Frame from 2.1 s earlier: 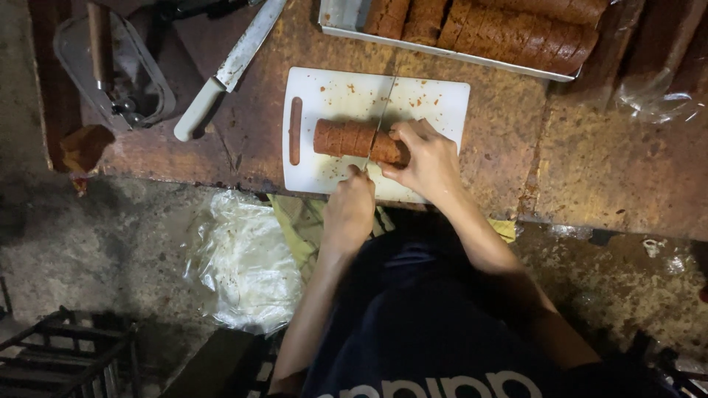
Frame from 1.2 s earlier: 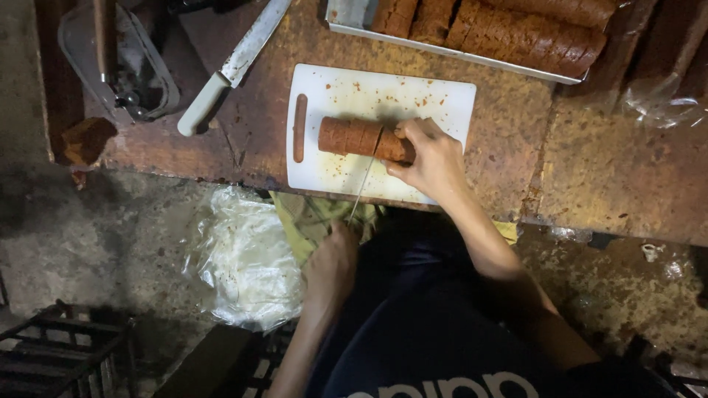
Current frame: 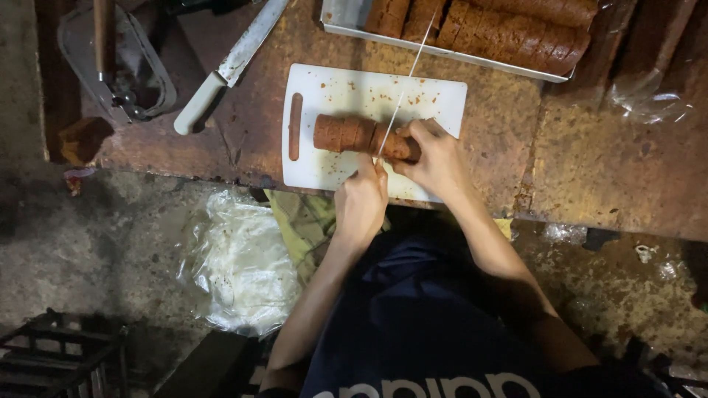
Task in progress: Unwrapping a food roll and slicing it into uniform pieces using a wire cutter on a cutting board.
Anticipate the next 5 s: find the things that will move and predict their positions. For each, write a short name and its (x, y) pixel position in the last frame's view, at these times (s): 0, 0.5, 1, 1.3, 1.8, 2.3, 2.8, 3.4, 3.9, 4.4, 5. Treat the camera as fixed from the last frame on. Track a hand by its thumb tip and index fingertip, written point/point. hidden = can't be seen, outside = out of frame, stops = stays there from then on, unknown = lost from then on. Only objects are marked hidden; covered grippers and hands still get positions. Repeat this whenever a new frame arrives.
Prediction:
long thin slicing knife: (393, 118) (395, 116) (386, 137) (380, 151) (368, 183) (366, 196) (382, 152) (379, 155) (367, 193) (392, 132) (410, 121)
left hand: (382, 166)/(373, 173) (387, 163)/(376, 165) (380, 178)/(368, 175) (376, 191)/(363, 186) (362, 232)/(349, 236) (349, 248)/(337, 234) (372, 197)/(364, 197) (372, 202)/(357, 199) (352, 245)/(342, 241) (381, 182)/(371, 185) (395, 169)/(386, 173)

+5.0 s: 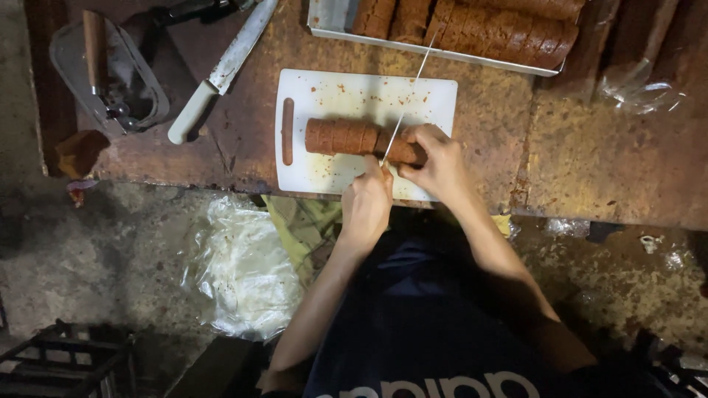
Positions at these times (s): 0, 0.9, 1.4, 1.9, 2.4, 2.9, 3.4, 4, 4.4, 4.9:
long thin slicing knife: (399, 122) (366, 202) (371, 195) (384, 163) (392, 142) (384, 159) (369, 199) (406, 134) (415, 132) (400, 155)
left hand: (387, 169)/(378, 174) (359, 259)/(344, 253) (355, 241)/(355, 248) (371, 205)/(364, 208) (380, 183)/(372, 180) (375, 204)/(362, 206) (355, 247)/(345, 249) (390, 186)/(380, 190) (402, 173)/(391, 177) (391, 192)/(377, 191)
right hand: (398, 167)/(407, 144) (398, 167)/(411, 146) (401, 165)/(405, 142) (399, 166)/(409, 149) (398, 165)/(408, 146) (399, 165)/(409, 143) (400, 167)/(409, 143) (411, 175)/(410, 141) stops

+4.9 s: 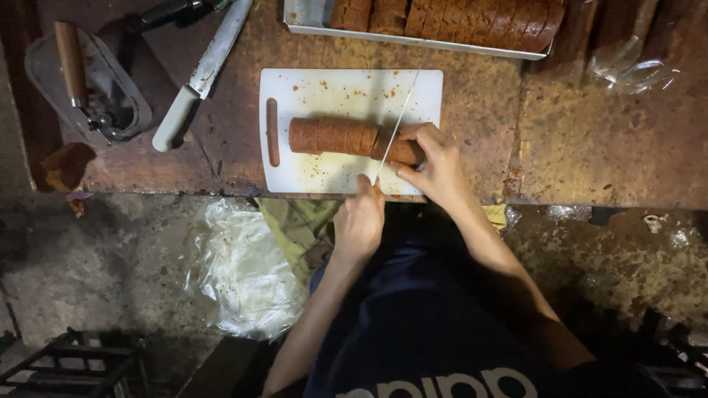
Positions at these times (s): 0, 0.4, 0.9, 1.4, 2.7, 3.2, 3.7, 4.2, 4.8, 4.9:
long thin slicing knife: (387, 150) (375, 181) (364, 206) (369, 198) (394, 136) (383, 162) (362, 208) (363, 207) (366, 200) (366, 199)
left hand: (380, 189)/(367, 188) (366, 226)/(352, 227) (355, 252)/(344, 263) (360, 243)/(346, 246) (383, 178)/(373, 176) (374, 210)/(360, 206) (351, 258)/(330, 241) (350, 255)/(338, 257) (353, 243)/(346, 250) (354, 240)/(347, 249)

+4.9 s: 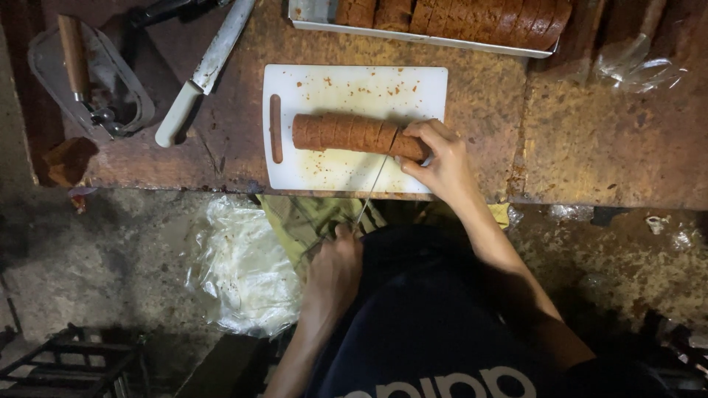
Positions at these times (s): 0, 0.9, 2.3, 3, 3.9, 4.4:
long thin slicing knife: (368, 196) (374, 182) (376, 184) (377, 177) (424, 122) (407, 145)
left hand: (356, 236)/(349, 245) (365, 218)/(355, 224) (363, 224)/(351, 212) (367, 220)/(355, 220) (404, 173)/(395, 171) (392, 186)/(383, 183)
right hand: (399, 160)/(404, 137) (396, 159)/(403, 136) (402, 159)/(404, 136) (410, 166)/(407, 136) (413, 170)/(419, 140) (411, 164)/(417, 142)

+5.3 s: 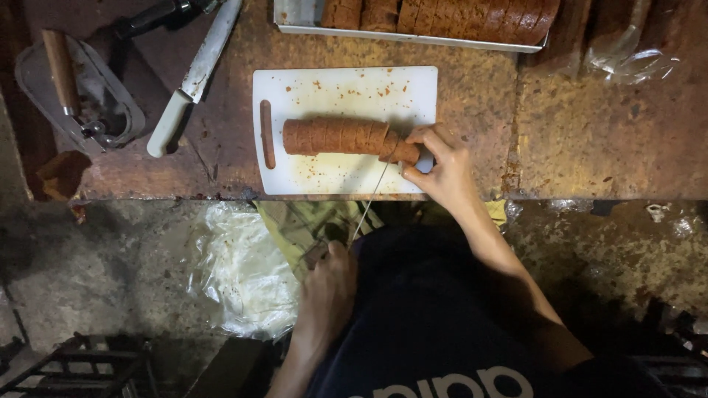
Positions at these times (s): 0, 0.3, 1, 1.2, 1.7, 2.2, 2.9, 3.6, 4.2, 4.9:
long thin slicing knife: (367, 207) (370, 204) (389, 163) (394, 150) (401, 137) (398, 142) (371, 199) (368, 206) (371, 199) (384, 171)
left hand: (350, 265)/(333, 242) (347, 259)/(343, 246) (376, 209)/(365, 209) (380, 201)/(369, 195) (385, 180)/(377, 178) (384, 187)/(373, 184) (358, 243)/(347, 247) (337, 263)/(335, 249) (353, 243)/(349, 246) (371, 213)/(363, 209)

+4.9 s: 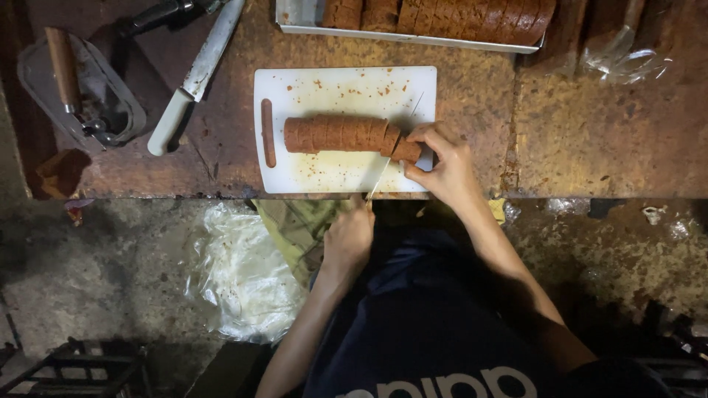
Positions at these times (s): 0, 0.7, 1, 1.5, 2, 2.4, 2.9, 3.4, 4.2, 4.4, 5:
long thin slicing knife: (384, 169) (425, 123) (426, 125) (417, 139) (401, 167) (384, 194) (381, 200) (394, 174) (412, 140) (414, 140) (396, 170)
left hand: (371, 211)/(363, 207) (398, 181)/(388, 182) (401, 177)/(392, 174) (398, 188)/(386, 181) (384, 206)/(371, 202) (366, 236)/(355, 238) (358, 244)/(350, 248) (376, 219)/(370, 222) (386, 181)/(384, 180) (388, 183)/(386, 182) (379, 213)/(366, 208)

